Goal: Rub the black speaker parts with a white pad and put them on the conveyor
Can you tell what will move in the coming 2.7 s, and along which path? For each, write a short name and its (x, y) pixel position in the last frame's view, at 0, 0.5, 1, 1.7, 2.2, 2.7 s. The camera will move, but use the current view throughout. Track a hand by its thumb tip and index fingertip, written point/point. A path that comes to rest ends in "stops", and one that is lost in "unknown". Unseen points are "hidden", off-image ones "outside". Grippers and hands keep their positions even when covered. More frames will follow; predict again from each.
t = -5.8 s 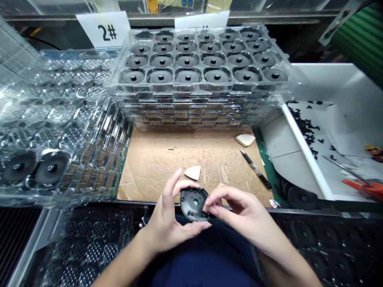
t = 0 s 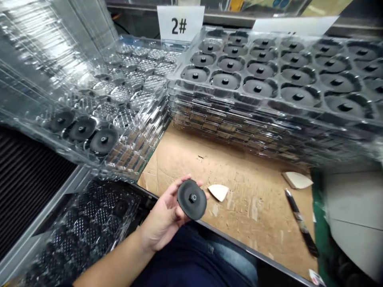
black oval speaker part: (192, 199) (210, 176) (206, 172) (209, 209) (211, 262) (213, 281)
white triangular pad: (218, 192) (218, 192) (218, 192) (203, 224) (230, 258) (197, 241)
left hand: (184, 211)/(189, 177) (208, 180)/(205, 162) (201, 171)/(203, 164) (203, 226)/(206, 193) outside/(210, 221) outside/(224, 245)

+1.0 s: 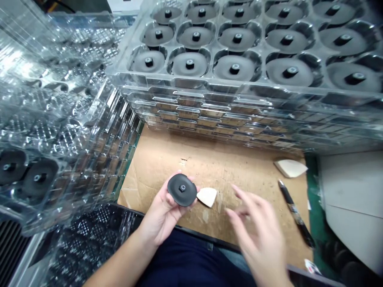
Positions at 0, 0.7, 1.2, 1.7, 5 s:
black oval speaker part: (182, 190) (180, 251) outside outside outside
white triangular pad: (207, 197) outside outside outside (204, 243)
left hand: (173, 193)/(181, 175) outside/(181, 221) outside/(181, 271) outside outside/(206, 240)
right hand: (229, 215)/(230, 197) outside outside unknown

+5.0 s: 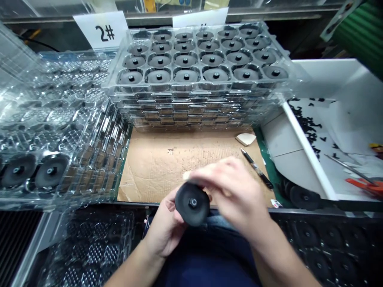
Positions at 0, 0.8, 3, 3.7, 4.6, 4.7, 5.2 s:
black oval speaker part: (192, 204) (170, 169) hidden (168, 185) (165, 212) (171, 200) (168, 197)
white triangular pad: (187, 175) (169, 168) (141, 192) (149, 181) (154, 188) (156, 177) (191, 172)
left hand: (181, 207)/(191, 181) (174, 172)/(173, 161) unknown
right hand: (205, 184)/(189, 184) (172, 171)/(161, 169) (177, 187)/(159, 185) (169, 192)/(155, 185) (176, 188)/(159, 193) (183, 180)/(166, 181) (195, 182)/(183, 175)

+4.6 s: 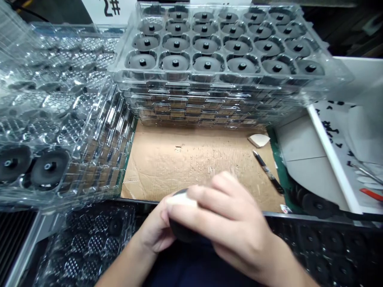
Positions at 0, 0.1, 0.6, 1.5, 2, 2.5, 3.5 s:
black oval speaker part: (184, 223) (190, 210) (186, 205) (174, 196) (181, 197) (177, 206) (195, 226)
white triangular pad: (180, 201) (179, 185) (214, 178) (207, 190) (163, 215) (200, 183) (218, 189)
left hand: (193, 212)/(202, 199) (186, 209)/(197, 192) (180, 212)/(193, 184) (169, 211)/(171, 175) (184, 211)/(183, 185) (158, 211)/(179, 182) (184, 223)/(183, 234)
right hand: (202, 199)/(180, 203) (207, 188)/(186, 188) (213, 188)/(202, 180) (207, 193)/(198, 183) (187, 225)/(167, 214) (206, 185)/(202, 173) (247, 178)/(235, 201)

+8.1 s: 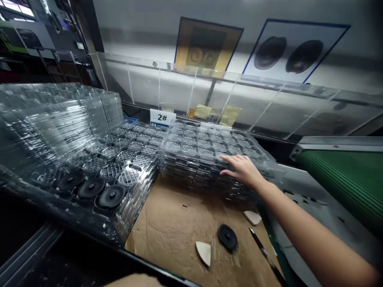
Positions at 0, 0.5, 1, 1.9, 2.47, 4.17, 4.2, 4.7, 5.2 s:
black oval speaker part: (227, 237) (227, 237) (225, 235) (218, 250) (196, 263) (220, 272) (219, 264) (204, 240) (207, 237)
white triangular pad: (204, 253) (204, 253) (204, 253) (204, 253) (204, 253) (206, 242) (210, 231) (212, 280) (205, 244)
right hand: (224, 167)/(223, 157) (223, 166)/(221, 160) (220, 238)/(230, 221) (216, 269)/(221, 236) (207, 279)/(205, 243) (229, 250)/(214, 246) (228, 245)/(216, 238) (212, 277)/(210, 263) (220, 245)/(209, 232)

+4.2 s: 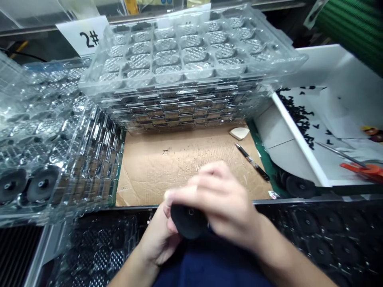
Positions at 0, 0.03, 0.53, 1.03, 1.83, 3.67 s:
black oval speaker part: (189, 218) (188, 210) (174, 187) (180, 180) (180, 203) (178, 232)
white triangular pad: (169, 195) (179, 177) (201, 198) (173, 193) (193, 168) (152, 208)
left hand: (179, 221)/(194, 195) (177, 218)/(190, 191) (160, 192)/(169, 170) (177, 191)/(177, 174) (169, 205)/(185, 183) (164, 224)/(173, 190)
right hand: (192, 202)/(172, 203) (197, 190)/(180, 187) (199, 199)/(197, 189) (185, 194)/(171, 183) (197, 174)/(183, 168) (183, 206)/(164, 205)

